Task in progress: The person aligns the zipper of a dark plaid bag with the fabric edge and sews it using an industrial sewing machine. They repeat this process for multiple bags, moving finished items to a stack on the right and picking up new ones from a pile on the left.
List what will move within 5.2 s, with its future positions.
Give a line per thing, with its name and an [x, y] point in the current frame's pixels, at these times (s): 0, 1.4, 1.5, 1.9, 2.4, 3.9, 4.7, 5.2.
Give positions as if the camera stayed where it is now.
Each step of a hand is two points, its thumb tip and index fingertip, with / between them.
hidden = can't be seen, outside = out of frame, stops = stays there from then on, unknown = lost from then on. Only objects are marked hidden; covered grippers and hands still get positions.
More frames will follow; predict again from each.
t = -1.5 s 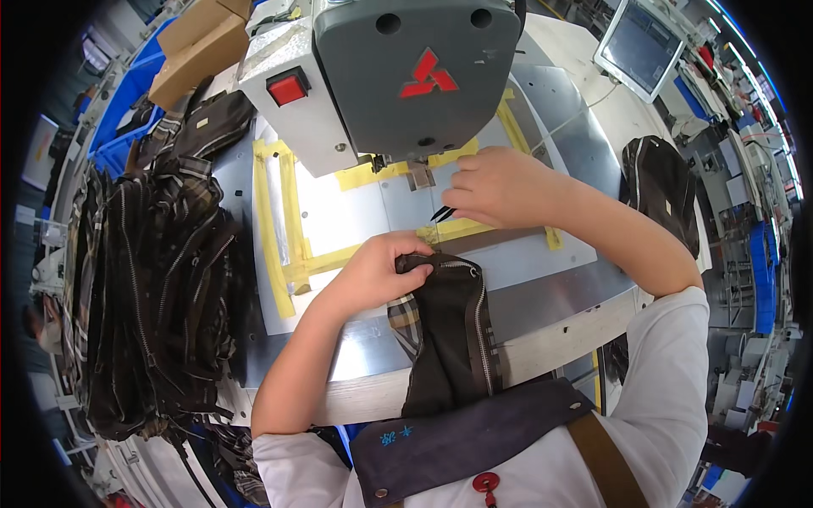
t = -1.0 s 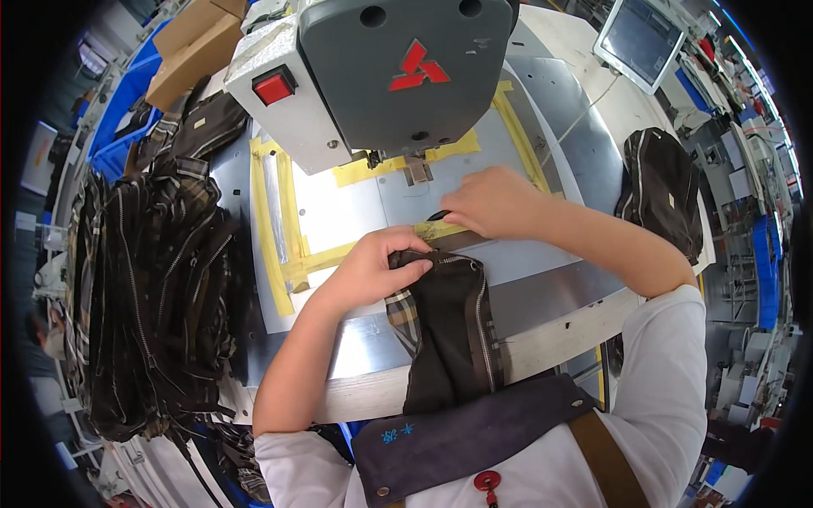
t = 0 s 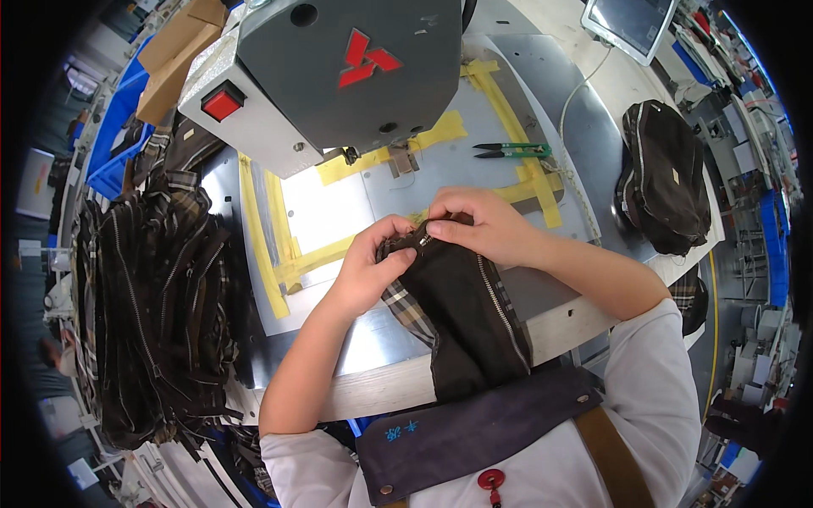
dark plaid zippered bag: [460, 311] [458, 314] [460, 315] [467, 319] [469, 311] [465, 316] [473, 323] [464, 302]
left hand: [414, 253]/[414, 240] [406, 259]/[406, 249] [407, 259]/[407, 251] [421, 263]/[421, 267] [411, 261]/[410, 281] [409, 272]/[405, 260] [432, 302]/[425, 310] [420, 256]/[407, 244]
right hand: [429, 230]/[432, 229] [422, 245]/[423, 235] [423, 244]/[424, 234] [427, 263]/[443, 258] [432, 256]/[448, 262] [426, 261]/[432, 248] [474, 275]/[473, 280] [449, 240]/[446, 233]

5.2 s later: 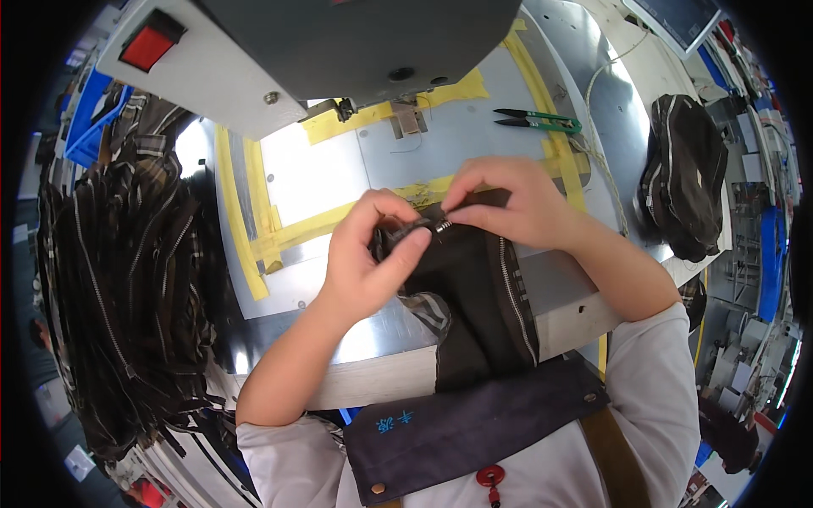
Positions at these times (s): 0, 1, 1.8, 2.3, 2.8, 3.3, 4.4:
dark plaid zippered bag: [473, 295] [471, 299] [466, 305] [463, 281] [446, 271] [468, 278] [467, 293]
left hand: [424, 238]/[410, 222] [413, 246]/[413, 238] [387, 217]/[391, 216] [269, 297]/[257, 306] [413, 223]/[410, 210] [416, 198]/[403, 190] [409, 198]/[404, 193]
right hand: [459, 219]/[456, 210] [433, 227]/[428, 213] [429, 218]/[421, 200] [505, 233]/[485, 208] [454, 174]/[445, 152] [439, 189]/[435, 173] [441, 204]/[438, 197]

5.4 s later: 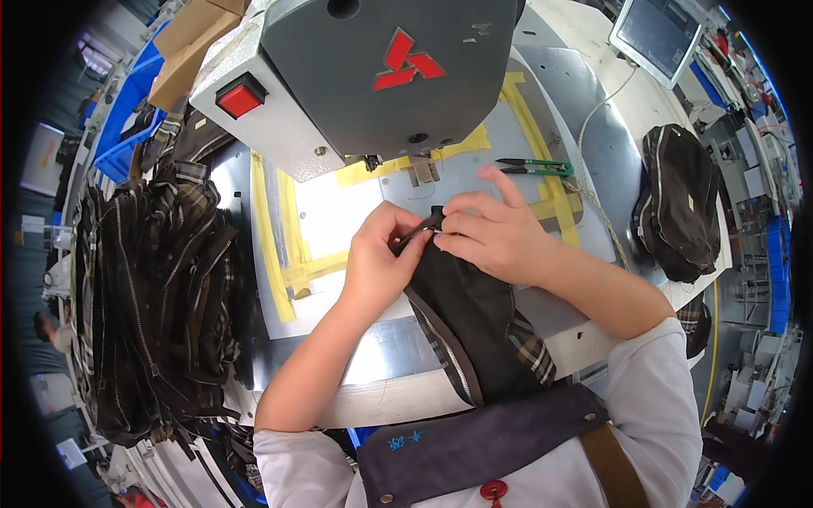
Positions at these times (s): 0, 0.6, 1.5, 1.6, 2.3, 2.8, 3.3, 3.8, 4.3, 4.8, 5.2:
left hand: [426, 239]/[418, 231] [432, 253]/[438, 251] [426, 249]/[426, 237] [428, 248]/[426, 235] [434, 240]/[429, 237] [430, 236]/[428, 234] [438, 245]/[432, 238] [429, 253]/[422, 246] [426, 256]/[429, 240] [433, 252]/[413, 248] [424, 239]/[422, 243]
right hand: [452, 242]/[452, 237] [445, 228]/[449, 221] [449, 236]/[450, 231] [448, 237]/[449, 232] [448, 239]/[445, 221] [455, 240]/[456, 229] [452, 232]/[457, 220] [459, 259]/[455, 254] [455, 261]/[457, 255] [440, 238]/[444, 232] [441, 234]/[446, 229]

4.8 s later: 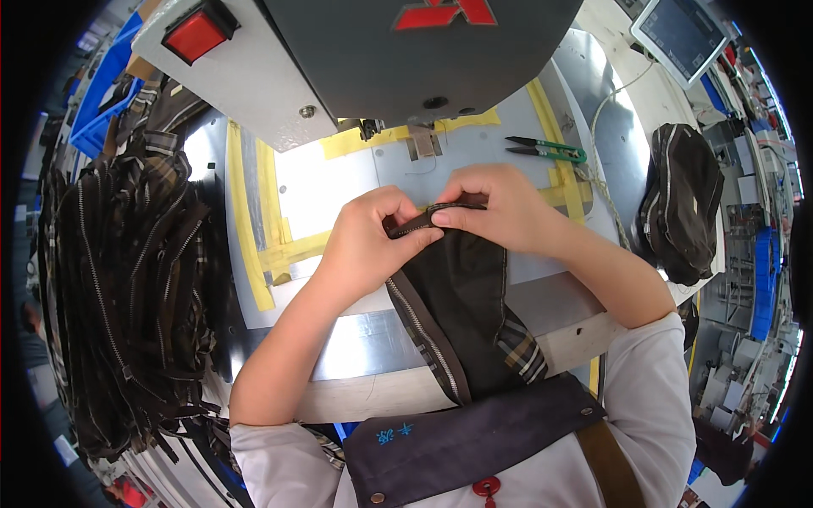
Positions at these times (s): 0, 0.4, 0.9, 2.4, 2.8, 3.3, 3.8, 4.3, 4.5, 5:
dark plaid zippered bag: [460, 302] [462, 301] [463, 305] [455, 256] [464, 261] [461, 263] [468, 259] [475, 258] [474, 256] [474, 263]
left hand: [429, 235]/[406, 230] [421, 221]/[417, 225] [423, 218]/[416, 222] [397, 149]/[390, 144] [394, 172]/[419, 157] [389, 177]/[416, 157] [397, 179]/[418, 159] [424, 185]/[433, 152] [424, 187]/[433, 152] [413, 194]/[419, 156]
right hand: [439, 221]/[443, 213] [440, 216]/[445, 210] [440, 217]/[449, 209] [430, 140]/[436, 132] [429, 142]/[435, 133] [430, 144]/[437, 139] [434, 137]/[439, 127] [433, 133]/[437, 128] [454, 137]/[456, 133] [458, 168]/[452, 156]

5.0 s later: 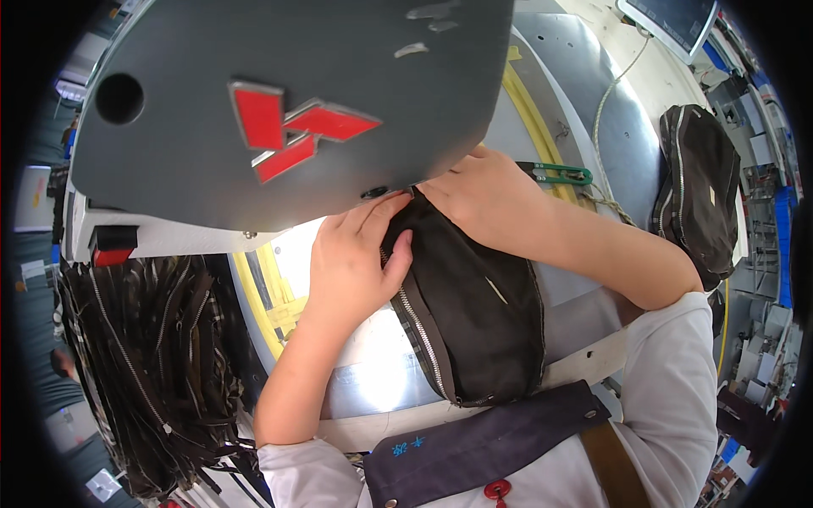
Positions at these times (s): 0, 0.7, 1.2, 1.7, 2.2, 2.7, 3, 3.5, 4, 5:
left hand: [403, 238]/[403, 199] [406, 233]/[406, 201] [407, 234]/[407, 203] [408, 233]/[405, 200] [403, 224]/[397, 190] [407, 230]/[409, 196] [405, 240]/[413, 210] [405, 238]/[409, 210] [399, 227]/[402, 199] [419, 233]/[412, 204]
right hand: [447, 203]/[439, 190] [448, 205]/[441, 192] [450, 202]/[444, 189] [448, 201]/[440, 185] [445, 188]/[434, 170] [450, 193]/[436, 170] [448, 204]/[435, 184] [450, 199]/[436, 179] [450, 187]/[434, 165] [473, 211]/[448, 203]

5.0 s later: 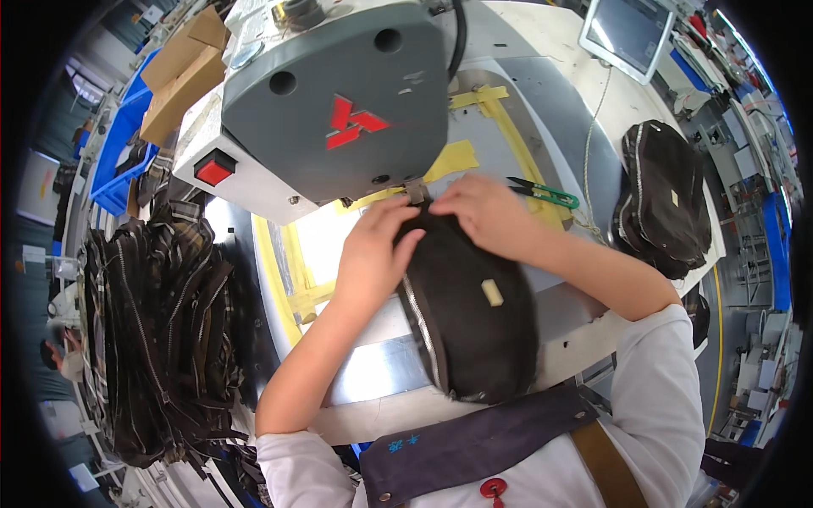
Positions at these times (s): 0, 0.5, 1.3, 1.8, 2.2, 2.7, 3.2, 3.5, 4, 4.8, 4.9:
dark plaid zippered bag: [467, 302] [454, 355] [441, 359] [440, 361] [453, 354] [461, 356] [477, 350] [547, 330] [683, 178] [678, 200] [678, 200]
green thread snips: [544, 192] [529, 186] [435, 239] [441, 243] [473, 233] stops
left hand: [413, 238]/[408, 214] [408, 305]/[412, 288] [411, 303]/[421, 292] [417, 306]/[419, 296] [408, 289]/[405, 284] [403, 298]/[397, 293] [394, 285]/[396, 272] [419, 302]/[416, 262] [413, 291]/[421, 270] [251, 300]/[238, 288] [136, 308]/[120, 293]
right hand: [458, 222]/[437, 215] [527, 212]/[522, 189] [445, 253]/[451, 234] [448, 252]/[455, 241] [439, 289]/[432, 275] [450, 309]/[440, 304] [463, 315]/[455, 277] [555, 314]/[551, 291] [691, 171]/[700, 158] [530, 223]/[520, 196] [513, 219]/[501, 196]

